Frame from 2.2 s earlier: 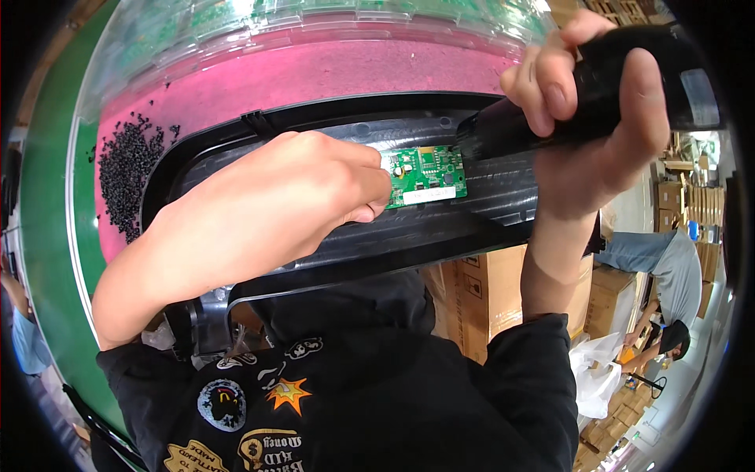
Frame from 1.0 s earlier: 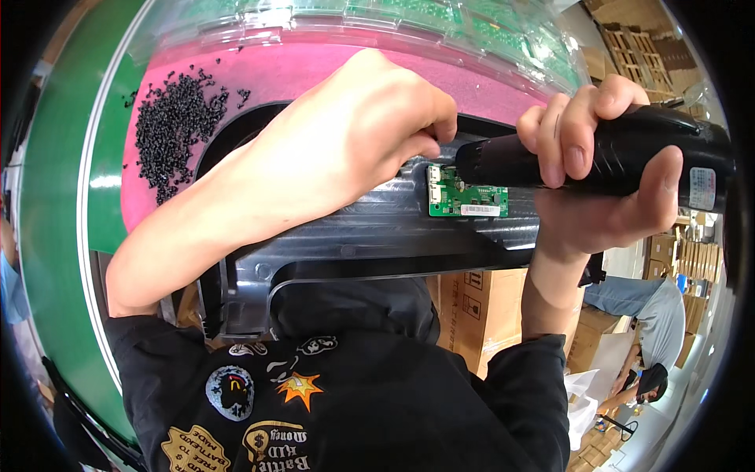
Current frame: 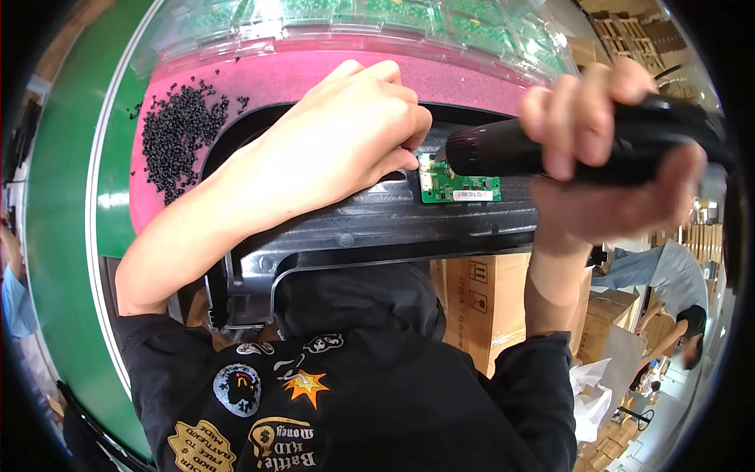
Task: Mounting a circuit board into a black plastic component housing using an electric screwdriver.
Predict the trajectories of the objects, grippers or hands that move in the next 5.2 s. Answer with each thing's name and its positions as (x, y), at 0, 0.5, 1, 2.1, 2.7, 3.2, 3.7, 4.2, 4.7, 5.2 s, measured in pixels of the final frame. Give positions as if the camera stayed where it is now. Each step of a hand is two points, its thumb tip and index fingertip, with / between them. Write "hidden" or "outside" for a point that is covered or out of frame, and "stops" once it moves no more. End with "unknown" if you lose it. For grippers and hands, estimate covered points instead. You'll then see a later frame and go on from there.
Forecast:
black electric screwdriver: (584, 142) (586, 189) (589, 179) (572, 164) (555, 160) (609, 195) (617, 190) (617, 187) (616, 185) (612, 178)
left hand: (412, 157)/(409, 138) (434, 166)/(437, 141) (275, 56)/(280, 32) (311, 67)/(292, 71) (367, 168)/(364, 145) (360, 161)/(372, 143) (348, 163)/(362, 148) (347, 164)/(362, 149) (348, 161)/(362, 149) (351, 161)/(381, 149)
right hand: (694, 183)/(609, 83) (713, 271)/(681, 152) (696, 226)/(606, 127) (676, 260)/(545, 116) (709, 319)/(689, 157) (709, 255)/(671, 151) (687, 203)/(638, 142) (686, 203)/(634, 139) (686, 202)/(634, 138) (677, 192)/(619, 138)

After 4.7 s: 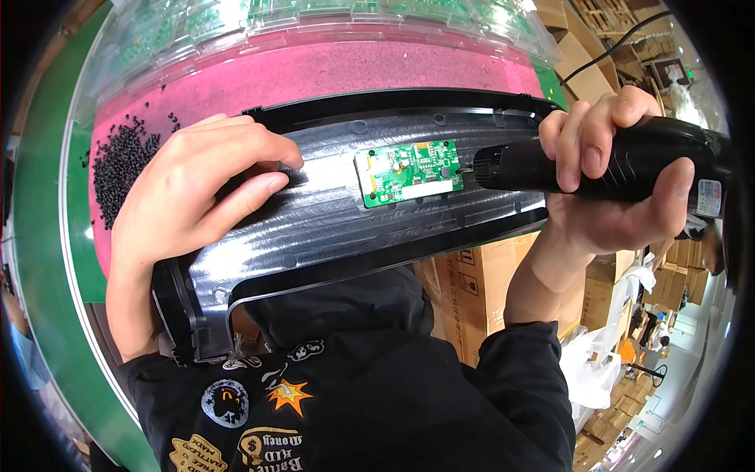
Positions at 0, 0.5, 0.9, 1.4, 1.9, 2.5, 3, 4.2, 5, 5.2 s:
black electric screwdriver: (602, 162) (595, 152) (597, 154) (604, 122) (528, 45) (502, 57) (479, 68) stops
black plastic housing with green circuit board: (350, 186) (350, 186) (350, 186) (350, 186) (355, 182) (266, 177) (50, 389) hidden (83, 422) (83, 422)
left hand: (272, 179)/(284, 163) (250, 192)/(269, 177) (218, 274)/(237, 267) outside (163, 290)/(174, 303) (116, 395)/(117, 326) (92, 414)/(78, 376) (264, 202)/(263, 208) (350, 328)/(322, 331) (367, 321)/(333, 317)
right hand: (694, 184)/(621, 102) (682, 172)/(600, 103) (684, 169)/(600, 96) (664, 153)/(563, 90) (591, 33)/(561, 34) (672, 252)/(707, 223) (445, 155)/(463, 132) outside outside outside

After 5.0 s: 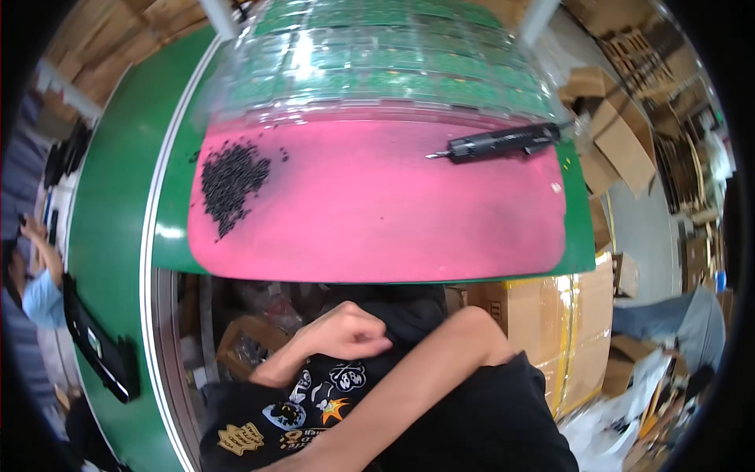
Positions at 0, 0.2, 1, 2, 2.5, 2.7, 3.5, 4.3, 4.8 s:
left hand: (381, 337)/(358, 335) (398, 313)/(374, 304) (374, 163)/(367, 165) (375, 182)/(372, 180) (374, 180)/(372, 178) (340, 137)/(355, 159) (344, 153)/(352, 172) (352, 167)/(359, 180) (362, 177)/(357, 184)
right hand: outside (293, 423)/(286, 417) (379, 154)/(391, 171) (366, 168)/(381, 188) (367, 167)/(373, 193) (372, 170)/(380, 195) (362, 176)/(355, 183) (372, 197)/(376, 211) (374, 191)/(369, 206)

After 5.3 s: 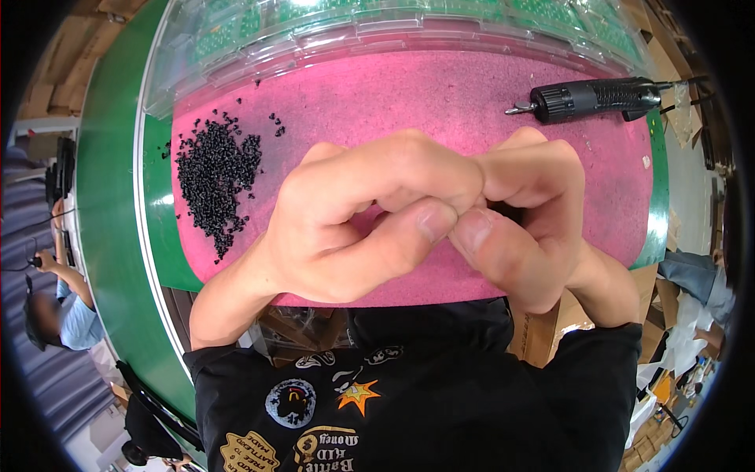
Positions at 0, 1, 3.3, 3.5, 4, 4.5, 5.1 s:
left hand: (450, 219)/(444, 205) (450, 218)/(437, 211) (430, 249)/(430, 239) (445, 249)/(435, 245) (444, 242)/(428, 243) (444, 242)/(424, 238) (447, 229)/(441, 229)
right hand: (466, 229)/(438, 223) (459, 241)/(421, 226) (466, 261)/(442, 259) (470, 258)/(435, 255) (470, 262)/(437, 262) (468, 264)/(442, 259) (465, 246)/(425, 240)

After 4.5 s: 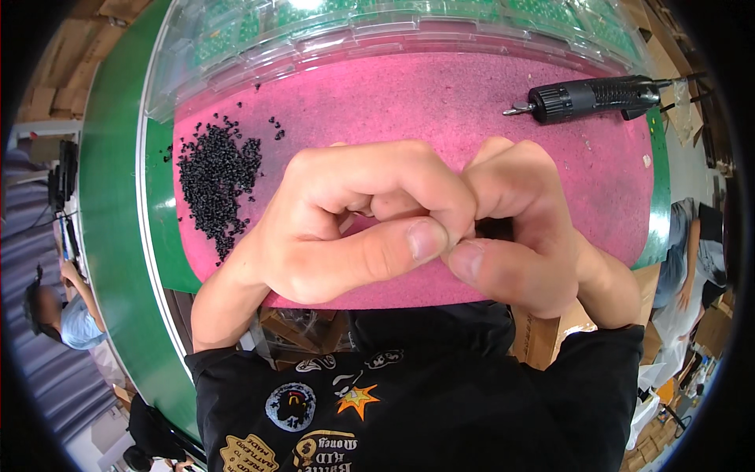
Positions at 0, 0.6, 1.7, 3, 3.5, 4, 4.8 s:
left hand: (439, 240)/(420, 238) (442, 228)/(437, 228) (394, 244)/(422, 251) (411, 248)/(400, 110) (434, 250)/(402, 106) (451, 253)/(375, 120) (428, 248)/(400, 201)
right hand: (465, 263)/(439, 259) (463, 246)/(422, 240) (449, 282)/(413, 287) (449, 259)/(429, 266) (453, 272)/(431, 281) (468, 269)/(461, 275) (458, 258)/(447, 241)

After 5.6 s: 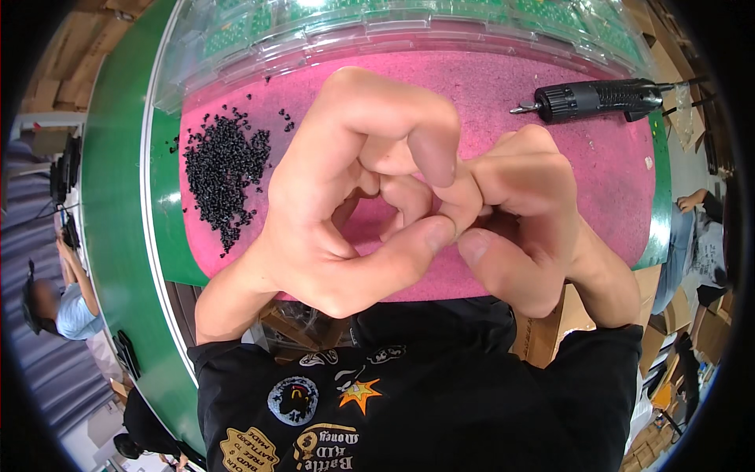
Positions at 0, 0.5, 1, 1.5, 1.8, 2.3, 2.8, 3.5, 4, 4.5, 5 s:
left hand: (430, 225)/(412, 147) (435, 215)/(393, 128) (422, 178)/(398, 142) (435, 186)/(386, 138) (435, 182)/(372, 129) (438, 190)/(389, 150) (435, 192)/(388, 160) (447, 220)/(387, 159) (398, 246)/(389, 99) (416, 248)/(370, 106) (417, 244)/(378, 86)

